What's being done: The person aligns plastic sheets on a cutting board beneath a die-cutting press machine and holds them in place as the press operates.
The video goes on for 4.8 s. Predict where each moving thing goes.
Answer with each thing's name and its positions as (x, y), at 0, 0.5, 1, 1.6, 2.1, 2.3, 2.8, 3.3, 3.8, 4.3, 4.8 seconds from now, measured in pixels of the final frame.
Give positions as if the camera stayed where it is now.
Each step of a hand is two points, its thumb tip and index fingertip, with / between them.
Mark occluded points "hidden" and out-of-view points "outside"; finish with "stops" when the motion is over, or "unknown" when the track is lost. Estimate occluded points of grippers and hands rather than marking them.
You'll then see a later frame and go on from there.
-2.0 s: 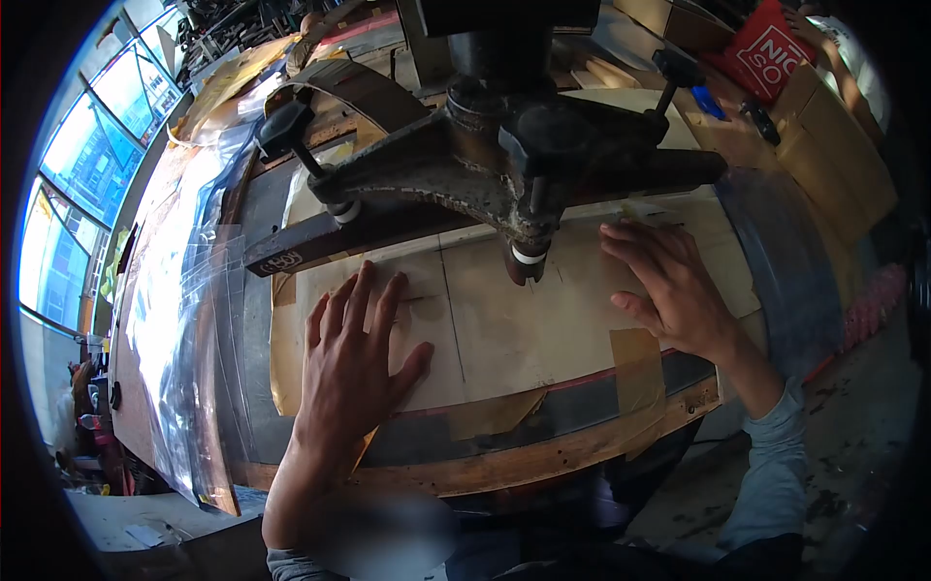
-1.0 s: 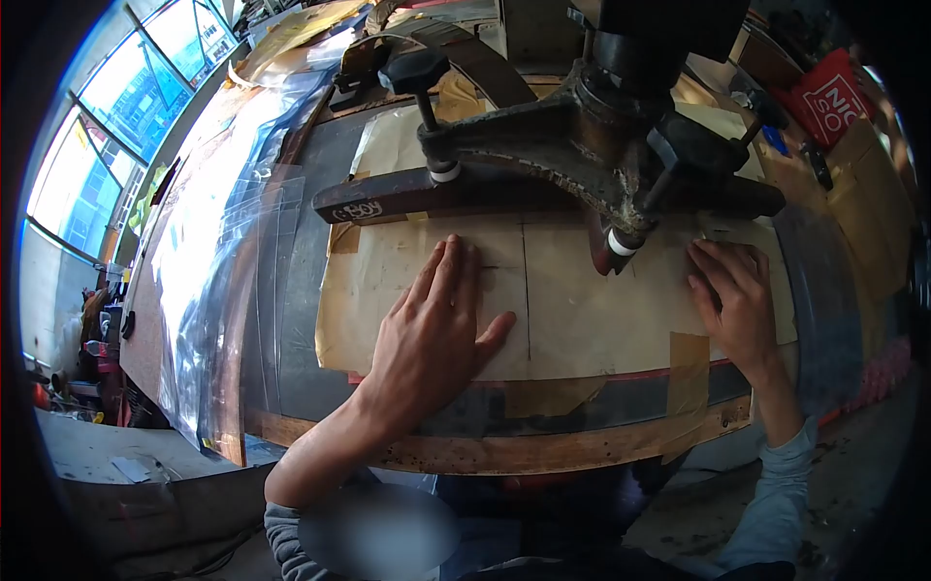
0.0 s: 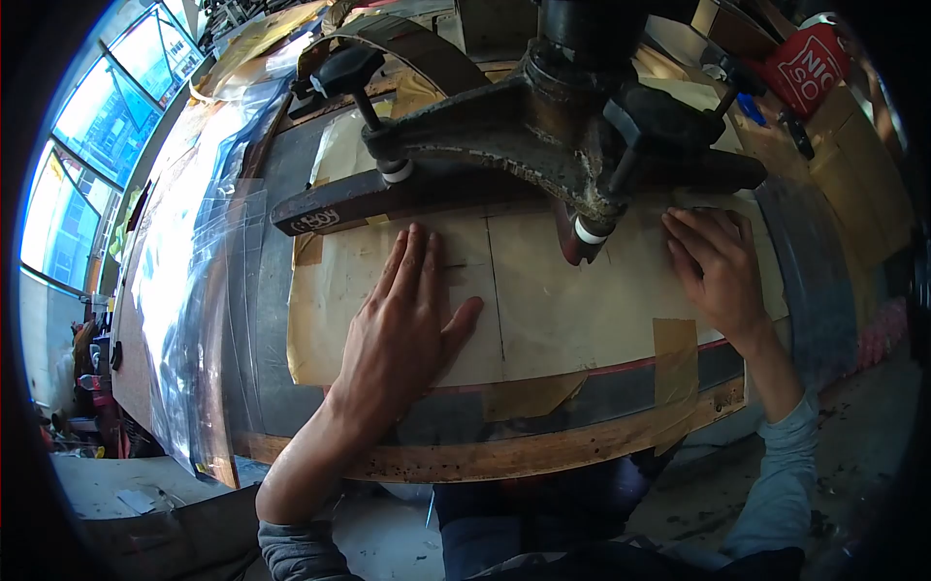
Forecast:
clear plastic sheet: (550, 325) (550, 325) (551, 324) (551, 325) (553, 324) (552, 324) (551, 323) (551, 321) (552, 327) (557, 368) (548, 363)
left hand: (469, 304)/(424, 238) (467, 300)/(430, 232) (471, 298)/(428, 232) (470, 299)/(431, 233) (470, 298)/(429, 239) (473, 302)/(433, 245) (469, 294)/(423, 244) (465, 293)/(431, 239) (463, 290)/(426, 244) (524, 465)/(502, 413) (514, 484)/(505, 417)
right hand: (674, 245)/(671, 220) (673, 239)/(669, 213) (675, 236)/(668, 209) (675, 232)/(666, 206) (674, 231)/(666, 207) (675, 231)/(666, 208) (675, 231)/(667, 208) (678, 231)/(673, 211) (683, 243)/(682, 234) (609, 447)/(634, 388) (640, 445)/(637, 390)

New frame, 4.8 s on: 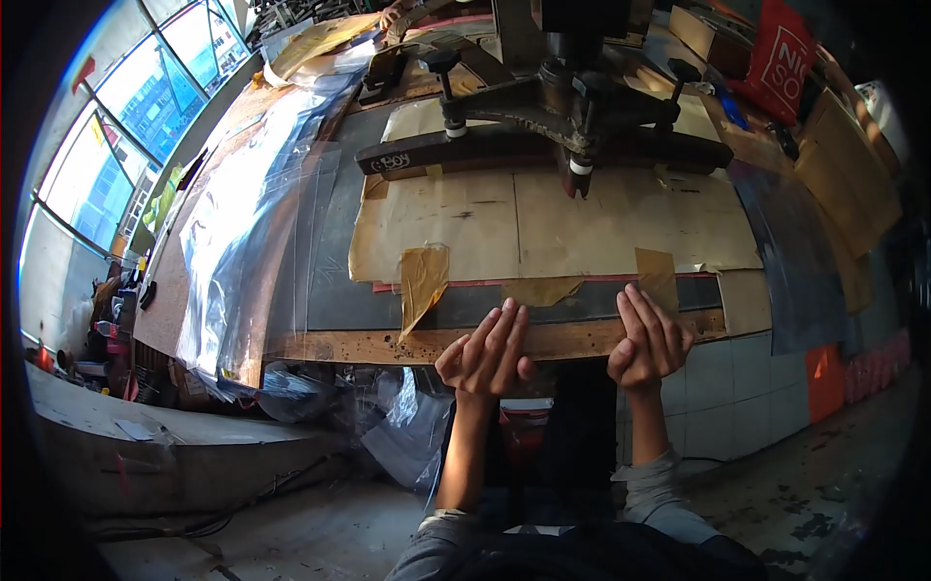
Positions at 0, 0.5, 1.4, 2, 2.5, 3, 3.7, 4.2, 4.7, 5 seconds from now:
clear plastic sheet: (553, 256) (555, 255) (554, 256) (552, 258) (557, 266) (560, 266) (554, 268) (566, 253) (566, 264) (382, 278)
left hand: (525, 352)/(520, 309) (525, 350)/(521, 307) (524, 351)/(520, 308) (524, 350)/(521, 309) (516, 366)/(517, 332) (473, 366)/(490, 343) (464, 356)/(455, 323) (468, 274)/(458, 250) (411, 268)/(383, 217) (236, 282)/(247, 268)
right hand: (629, 334)/(624, 294) (630, 334)/(623, 294) (630, 334)/(623, 294) (628, 333)/(625, 294) (590, 370)/(609, 318) (650, 330)/(638, 314) (626, 527)/(619, 489) (690, 254)/(698, 248) (766, 213)/(757, 199) (700, 235)/(683, 227)

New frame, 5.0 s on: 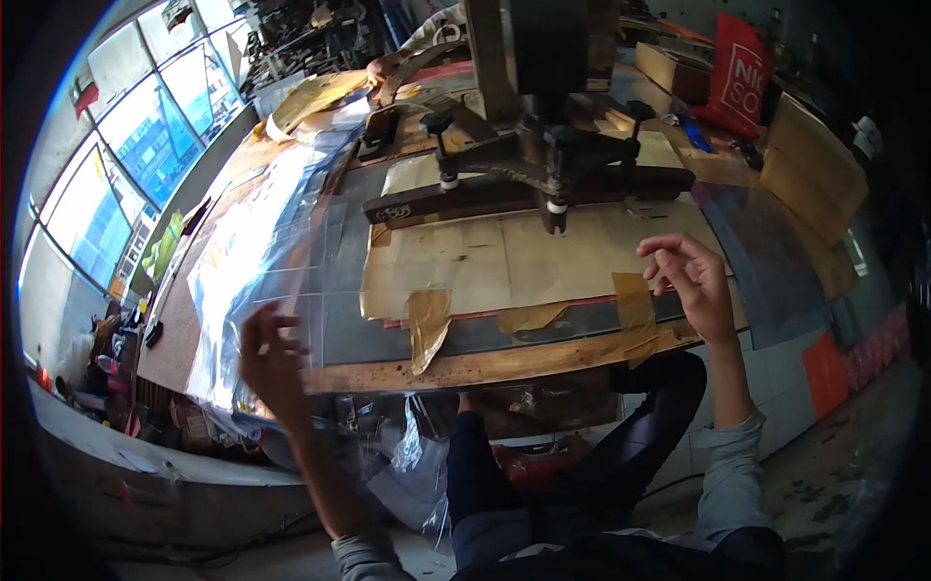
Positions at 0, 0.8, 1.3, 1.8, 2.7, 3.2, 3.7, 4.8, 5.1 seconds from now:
clear plastic sheet: (393, 312) (291, 286) (303, 273) (303, 273) (303, 273) (303, 273) hidden hidden hidden
clear plastic sheet: hidden (770, 256) (771, 257) (765, 273) (766, 273) (809, 258) (815, 266) (550, 324) (551, 320)
left hand: (263, 313)/(272, 302) (278, 275)/(257, 257) (346, 348)/(323, 329) (407, 316)/(388, 293) (402, 317)/(384, 299) (422, 316)/(411, 296) (746, 287)/(676, 186) (497, 349)/(476, 308) (501, 354)/(476, 318)
right hand: (660, 249)/(646, 245) (700, 191)/(695, 176) (701, 188)/(695, 184) (773, 201)/(782, 210) (776, 203)/(781, 202) (867, 182)/(866, 172) unknown

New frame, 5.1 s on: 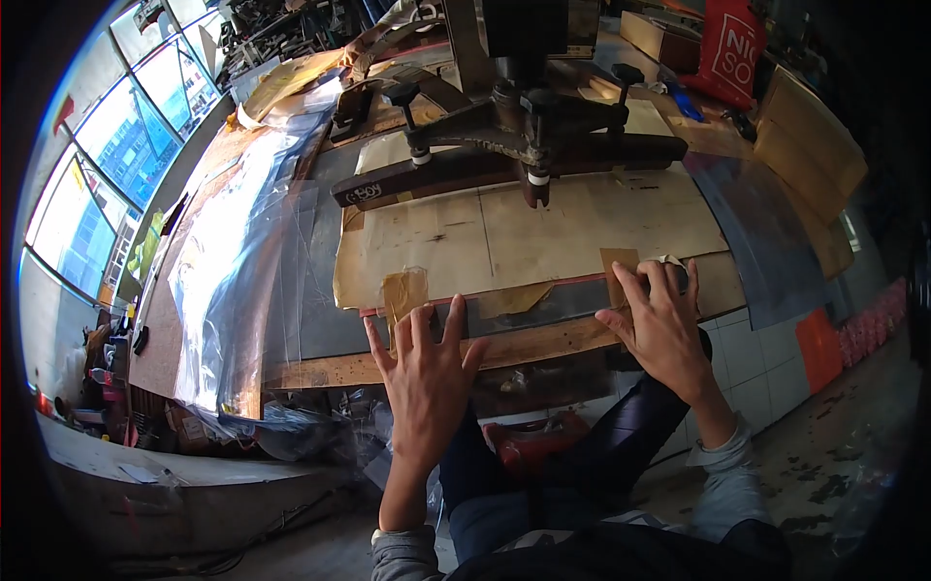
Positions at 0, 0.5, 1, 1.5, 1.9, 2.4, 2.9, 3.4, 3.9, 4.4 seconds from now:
clear plastic sheet: (535, 302) (529, 285) (528, 270) (526, 272) (526, 273) (525, 272) (525, 272) (528, 270) (530, 271) (535, 284)
left hand: (483, 341)/(454, 302) (484, 307)/(453, 266) (478, 269)/(450, 231) (477, 269)/(449, 231) (479, 273)/(452, 234) (478, 272)/(455, 237) (476, 271)/(454, 237) (474, 272)/(455, 236) (469, 268)/(452, 236) (513, 344)/(504, 315)
right hand: (596, 319)/(622, 269) (583, 270)/(602, 223) (577, 239)/(596, 198) (578, 239)/(595, 198) (581, 239)/(597, 199) (582, 236)/(595, 196) (582, 234)/(594, 196) (582, 234)/(596, 196) (594, 237)/(604, 219) (617, 327)/(615, 289)

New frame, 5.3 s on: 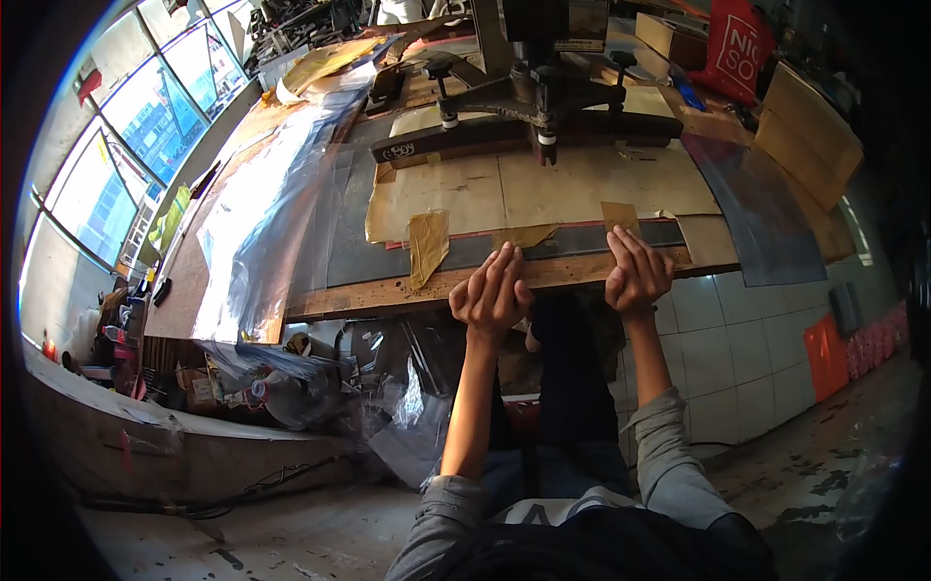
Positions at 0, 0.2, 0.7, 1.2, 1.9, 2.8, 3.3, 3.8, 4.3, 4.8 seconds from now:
clear plastic sheet: (540, 221) (541, 221) (541, 221) (542, 222) (540, 223) (586, 235) (534, 221) (534, 224) (550, 239) (539, 214)
left hand: (516, 274)/(516, 249) (516, 273)/(516, 248) (517, 273)/(515, 250) (518, 272)/(515, 250) (470, 313)/(480, 291) (534, 312)/(535, 286) (463, 195)/(449, 168) (466, 199)/(469, 184) (500, 262)/(487, 202) (482, 202)/(469, 162)
right hand: (619, 262)/(614, 233) (620, 262)/(613, 232) (620, 261)/(613, 234) (618, 261)/(613, 232) (619, 294)/(620, 266) (719, 224)/(715, 199) (608, 179)/(608, 165) (611, 186)/(603, 164) (620, 227)/(624, 191) (601, 180)/(608, 159)

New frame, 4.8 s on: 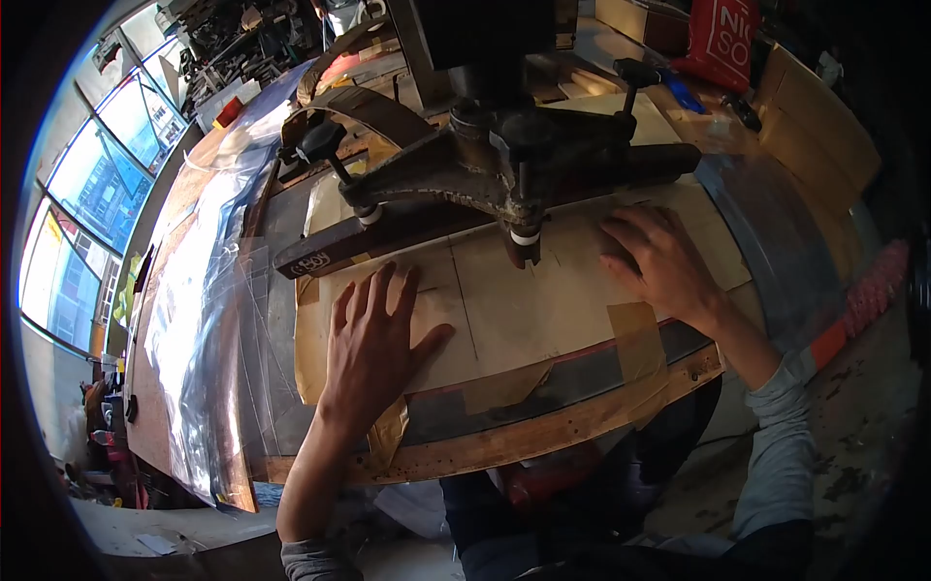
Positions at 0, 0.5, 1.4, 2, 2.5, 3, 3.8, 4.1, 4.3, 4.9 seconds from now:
right hand: (602, 262)/(609, 224) (613, 255)/(615, 219) (619, 270)/(627, 232) (620, 262)/(626, 228) (620, 251)/(622, 221) (619, 249)/(620, 218) stops

